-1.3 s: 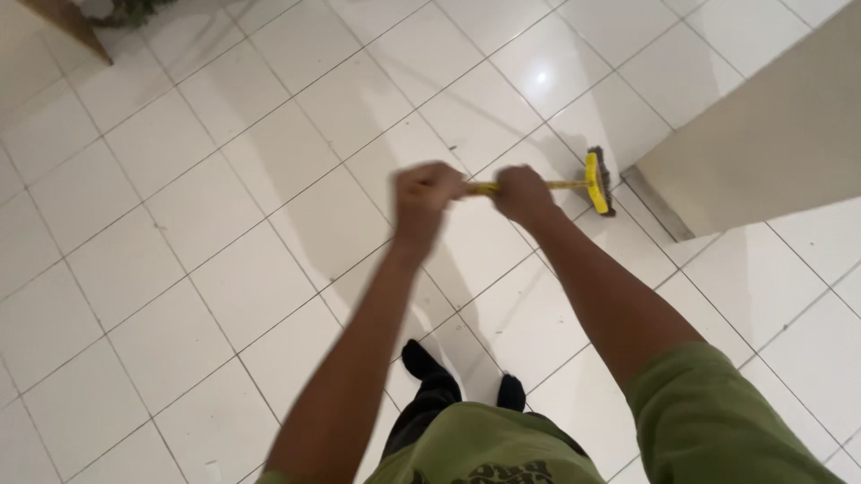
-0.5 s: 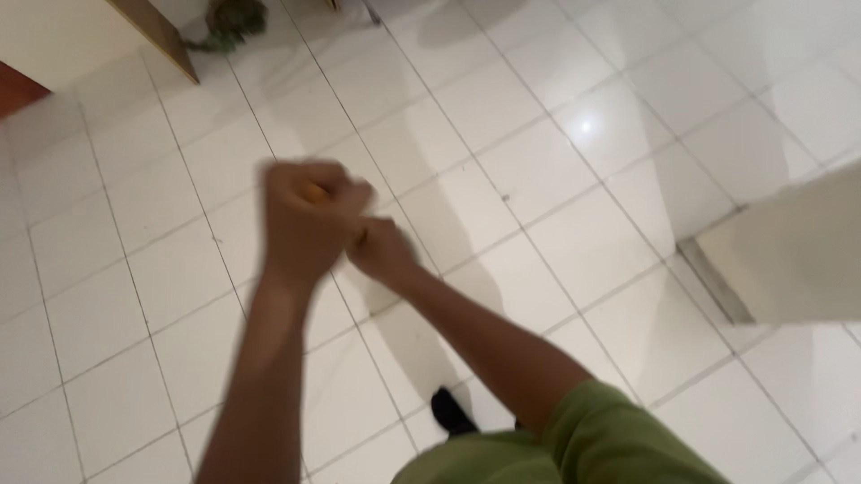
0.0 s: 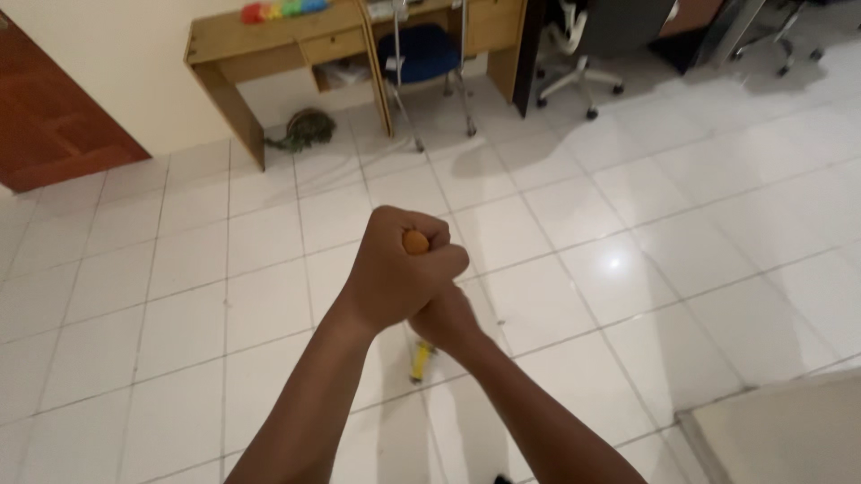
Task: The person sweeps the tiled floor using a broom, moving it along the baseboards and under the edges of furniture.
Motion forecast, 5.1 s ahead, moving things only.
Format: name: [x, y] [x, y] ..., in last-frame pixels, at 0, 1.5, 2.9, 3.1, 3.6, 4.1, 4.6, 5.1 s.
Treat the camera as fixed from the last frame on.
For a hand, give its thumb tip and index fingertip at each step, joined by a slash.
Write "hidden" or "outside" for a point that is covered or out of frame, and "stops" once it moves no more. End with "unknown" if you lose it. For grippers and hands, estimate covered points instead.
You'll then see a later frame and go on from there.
yellow broom with patterned handle: [422, 323] [396, 261] [337, 179] [309, 182] [394, 117] [561, 146] [462, 127] [397, 143]
left hand: [444, 260]/[409, 274] [490, 230]/[480, 241] [309, 134]/[288, 142] [354, 149]/[336, 153] [397, 55]/[384, 63] [495, 104]/[496, 115] [444, 54]/[437, 70] [474, 94]/[470, 112]
right hand: [402, 293]/[413, 306] [395, 262]/[391, 267] [339, 202]/[345, 208] [317, 194]/[320, 200] [382, 147]/[387, 154] [526, 167]/[528, 172] [435, 150]/[442, 160] [397, 163]/[398, 170]

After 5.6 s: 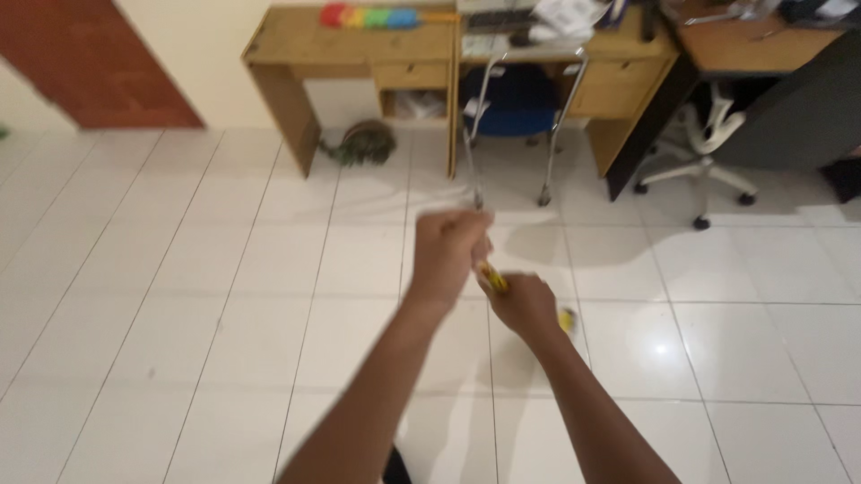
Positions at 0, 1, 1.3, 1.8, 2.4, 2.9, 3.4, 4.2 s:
yellow broom with patterned handle: [514, 293] [342, 222] [318, 210] [438, 160] [538, 219] [409, 181] [428, 142] [381, 132]
left hand: [486, 217]/[480, 245] [318, 138]/[294, 152] [398, 181]/[386, 197] [419, 68]/[399, 86] [476, 169]/[473, 181] [483, 157]/[478, 164] [409, 66]/[394, 79] [342, 66]/[331, 74]
right hand: [482, 284]/[495, 298] [334, 221]/[344, 227] [324, 216]/[330, 229] [415, 181]/[429, 196] [499, 231]/[499, 236] [397, 198]/[401, 201] [402, 162]/[417, 174] [380, 157]/[381, 162]

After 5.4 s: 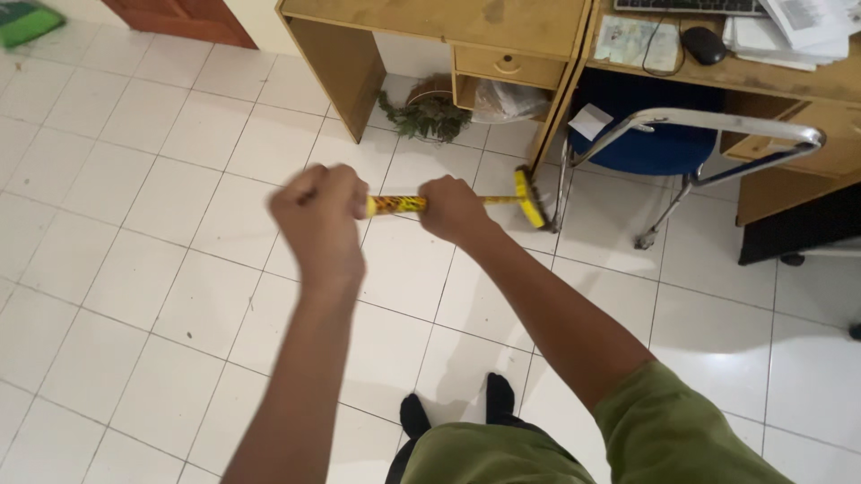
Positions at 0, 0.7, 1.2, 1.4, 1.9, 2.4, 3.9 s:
yellow broom with patterned handle: [444, 203] [353, 203] [202, 237] [261, 232] [392, 293] [200, 243] outside
left hand: [347, 178]/[339, 212] [364, 215]/[356, 236] [168, 242]/[131, 286] [134, 218]/[94, 259] [334, 233]/[323, 250] [127, 182]/[98, 208] outside
right hand: [427, 207]/[426, 213] [332, 224]/[335, 230] [223, 216]/[238, 235] [291, 223]/[303, 225] [398, 272]/[410, 283] [216, 226]/[234, 240] outside

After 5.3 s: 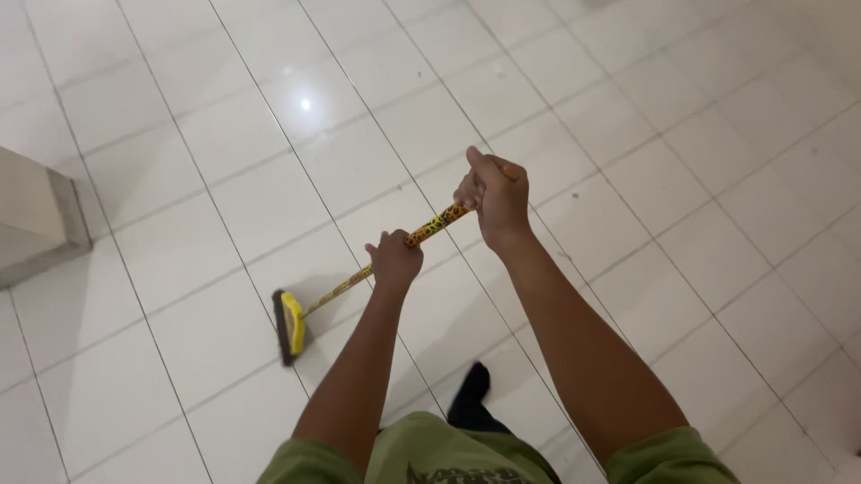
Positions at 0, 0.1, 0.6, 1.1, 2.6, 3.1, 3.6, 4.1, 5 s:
yellow broom with patterned handle: [385, 258] [417, 256] [606, 192] [650, 153] [512, 66] [520, 11] [463, 28] [492, 59] outside
left hand: [412, 242]/[407, 246] [437, 246]/[434, 250] [602, 203]/[597, 205] [653, 167]/[646, 171] [528, 101]/[523, 109] [548, 52]/[542, 48] [468, 63]/[461, 63] [479, 97]/[475, 97] [647, 14]/[638, 21]
right hand: [473, 146]/[489, 187] [504, 152]/[521, 189] [739, 83]/[756, 126] [692, 80]/[699, 126] outside outside outside outside outside

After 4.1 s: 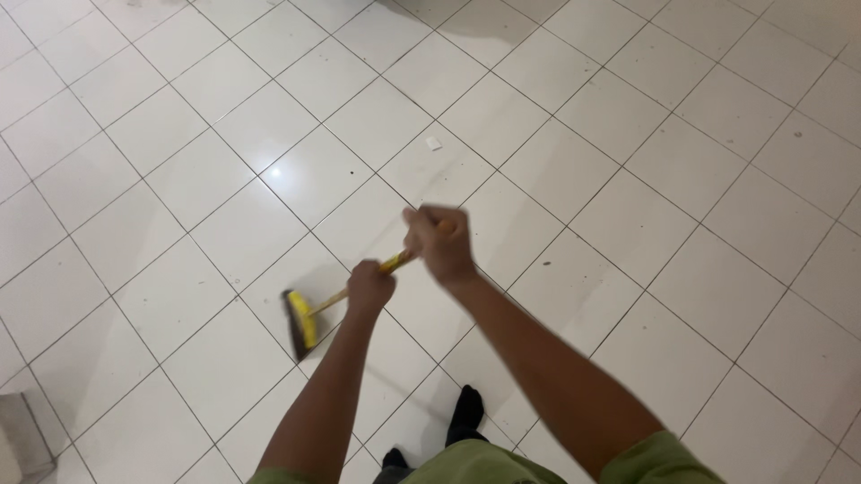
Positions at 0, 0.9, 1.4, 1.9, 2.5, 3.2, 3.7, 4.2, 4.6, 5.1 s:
yellow broom with patterned handle: [371, 277] [513, 187] [314, 230] [311, 161] [414, 84] [314, 91] [448, 9] outside outside outside
left hand: [386, 275]/[382, 276] [538, 185]/[531, 187] [348, 229]/[338, 226] [349, 166]/[349, 171] [464, 95]/[457, 84] [344, 117]/[342, 120] [468, 49]/[467, 48] outside outside [341, 25]/[347, 26]
right hand: [407, 210]/[425, 242] [505, 115]/[537, 154] [369, 176]/[376, 198] [316, 87]/[332, 116] [347, 2]/[368, 20] [342, 22]/[350, 46] outside outside outside outside

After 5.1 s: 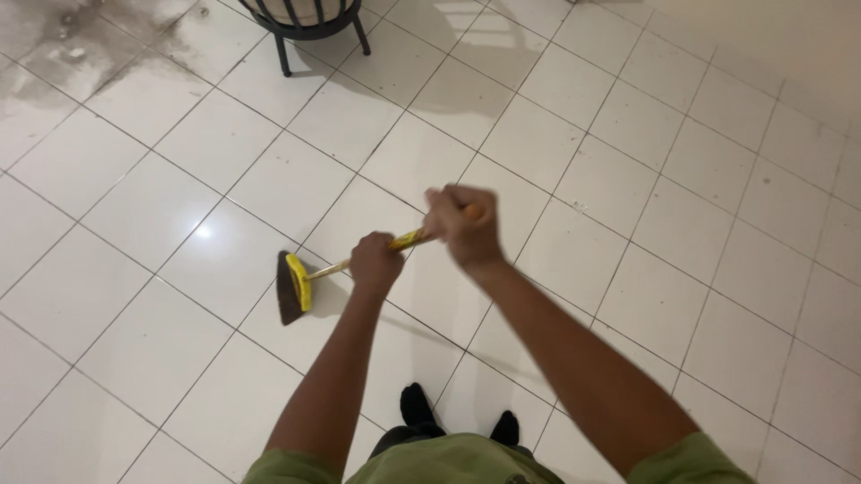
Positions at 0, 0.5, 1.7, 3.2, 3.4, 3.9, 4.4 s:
yellow broom with patterned handle: [369, 254] [491, 200] [443, 150] [419, 74] [406, 69] outside outside
left hand: [390, 253]/[396, 250] [521, 191]/[526, 190] [449, 162]/[442, 173] [432, 104]/[425, 104] [422, 96]/[416, 97] [536, 30]/[532, 34] outside/[551, 2]
right hand: [432, 194]/[444, 225] [486, 146]/[510, 171] [518, 81]/[535, 105] [501, 38]/[502, 53] [456, 28]/[468, 52] outside outside

